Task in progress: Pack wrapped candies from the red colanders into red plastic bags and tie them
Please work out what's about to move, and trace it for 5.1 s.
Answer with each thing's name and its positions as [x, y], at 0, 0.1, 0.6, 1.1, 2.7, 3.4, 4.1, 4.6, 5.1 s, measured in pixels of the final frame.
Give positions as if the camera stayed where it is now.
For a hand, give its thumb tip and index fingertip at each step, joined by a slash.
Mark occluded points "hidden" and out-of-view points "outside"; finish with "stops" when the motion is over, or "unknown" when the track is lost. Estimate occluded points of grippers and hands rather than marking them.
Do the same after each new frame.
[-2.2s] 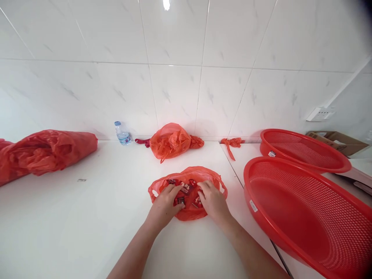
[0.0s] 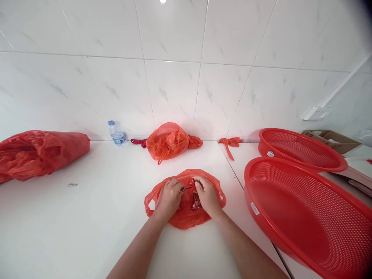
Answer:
bunch of wrapped candies: [191, 195] [191, 193] [189, 191] [187, 189] [184, 195] [185, 194] [187, 194] [181, 196] [185, 194]
left hand: [180, 189]/[185, 190] [179, 188]/[185, 189] [183, 188]/[189, 178] [183, 190]/[191, 186] [164, 186]/[175, 179] [173, 186]/[180, 181] [177, 189]/[182, 190] [167, 190]/[174, 186] [178, 186]/[182, 181]
right hand: [198, 182]/[192, 178] [198, 181]/[192, 178] [194, 187]/[187, 182] [192, 192]/[186, 184] [199, 190]/[193, 186] [197, 190]/[195, 191] [194, 190]/[189, 190] [189, 187]/[182, 186] [194, 184]/[188, 179]

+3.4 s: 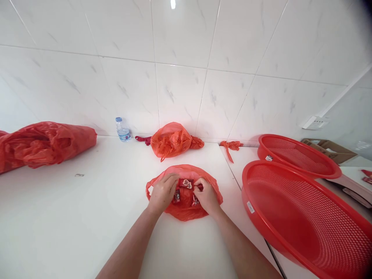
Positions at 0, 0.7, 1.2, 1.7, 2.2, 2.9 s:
red plastic bag with candies: [185, 193] [185, 193] [185, 193] [185, 193] [185, 193] [194, 189]
left hand: [175, 182]/[182, 178] [178, 185]/[183, 186] [168, 187]/[175, 183] [179, 183]/[184, 178] [151, 193]/[136, 183] [150, 134]/[142, 119]
right hand: [197, 188]/[195, 189] [195, 188]/[190, 187] [189, 185]/[183, 183] [195, 182]/[189, 177] [220, 201]/[227, 187] [255, 152]/[252, 157]

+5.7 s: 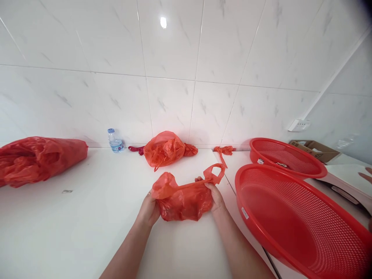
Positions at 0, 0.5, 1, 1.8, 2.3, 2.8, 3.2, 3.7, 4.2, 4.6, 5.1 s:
red plastic bag with candies: [185, 200] [184, 209] [183, 203] [176, 213] [181, 212] [180, 214] [181, 214] [185, 212] [184, 194] [184, 192] [166, 196]
left hand: [166, 190]/[167, 189] [178, 202]/[179, 198] [162, 187]/[166, 188] [172, 192]/[173, 190] [181, 197]/[174, 180] [173, 189]/[177, 186] [173, 199]/[175, 187] [174, 202]/[180, 197] [151, 187]/[156, 190] [163, 188]/[164, 183] [167, 194]/[168, 189]
right hand: [206, 189]/[209, 191] [202, 182]/[201, 189] unknown

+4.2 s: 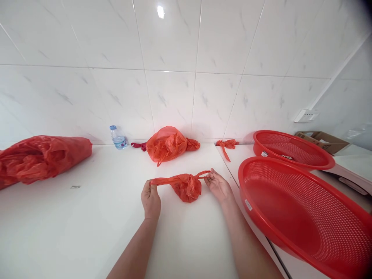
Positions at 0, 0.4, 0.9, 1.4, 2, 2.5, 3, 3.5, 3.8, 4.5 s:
red plastic bag with candies: [187, 188] [188, 186] [171, 189] [115, 198] [43, 210] [47, 206] stops
empty red plastic bag: hidden hidden hidden hidden hidden hidden hidden [172, 138] [168, 140] [187, 178]
left hand: [154, 181]/[160, 184] [167, 182]/[167, 177] [171, 187]/[172, 183] unknown
right hand: [212, 174]/[212, 170] [212, 172]/[210, 168] [185, 188]/[181, 182] [191, 182]/[187, 179] [187, 184]/[183, 183] [182, 189]/[177, 189] [184, 188]/[179, 188] [184, 188]/[179, 187] [184, 188]/[179, 187] [199, 173]/[190, 172]

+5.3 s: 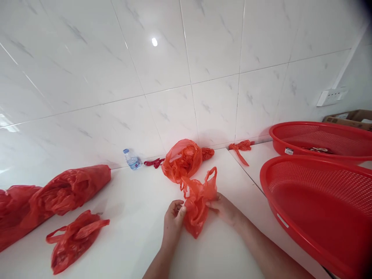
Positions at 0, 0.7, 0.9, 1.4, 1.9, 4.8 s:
empty red plastic bag: [197, 201] [195, 195] [199, 194] [200, 201] [197, 192] [197, 205]
left hand: [185, 205]/[184, 203] [171, 203]/[168, 206] [183, 209]/[175, 196] [200, 228]/[199, 227] [172, 204]/[171, 210] [181, 207]/[180, 200]
right hand: [206, 203]/[200, 198] [215, 185]/[217, 185] [217, 185]/[221, 189] [206, 198]/[211, 191] [229, 189]/[228, 188] [226, 183]/[224, 186]

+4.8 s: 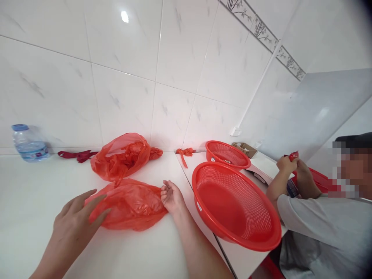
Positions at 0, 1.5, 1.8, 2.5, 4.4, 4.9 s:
empty red plastic bag: [129, 205] [131, 206] [134, 207] [135, 209] [121, 221] [122, 221]
red colander with candies: [227, 155] [227, 155] [218, 155] [202, 155] [178, 174] [178, 174]
left hand: [105, 209]/[107, 201] [95, 205]/[91, 200] [94, 206]/[91, 202] [91, 209]/[92, 206] [64, 215]/[66, 212] [51, 220]/[52, 219]

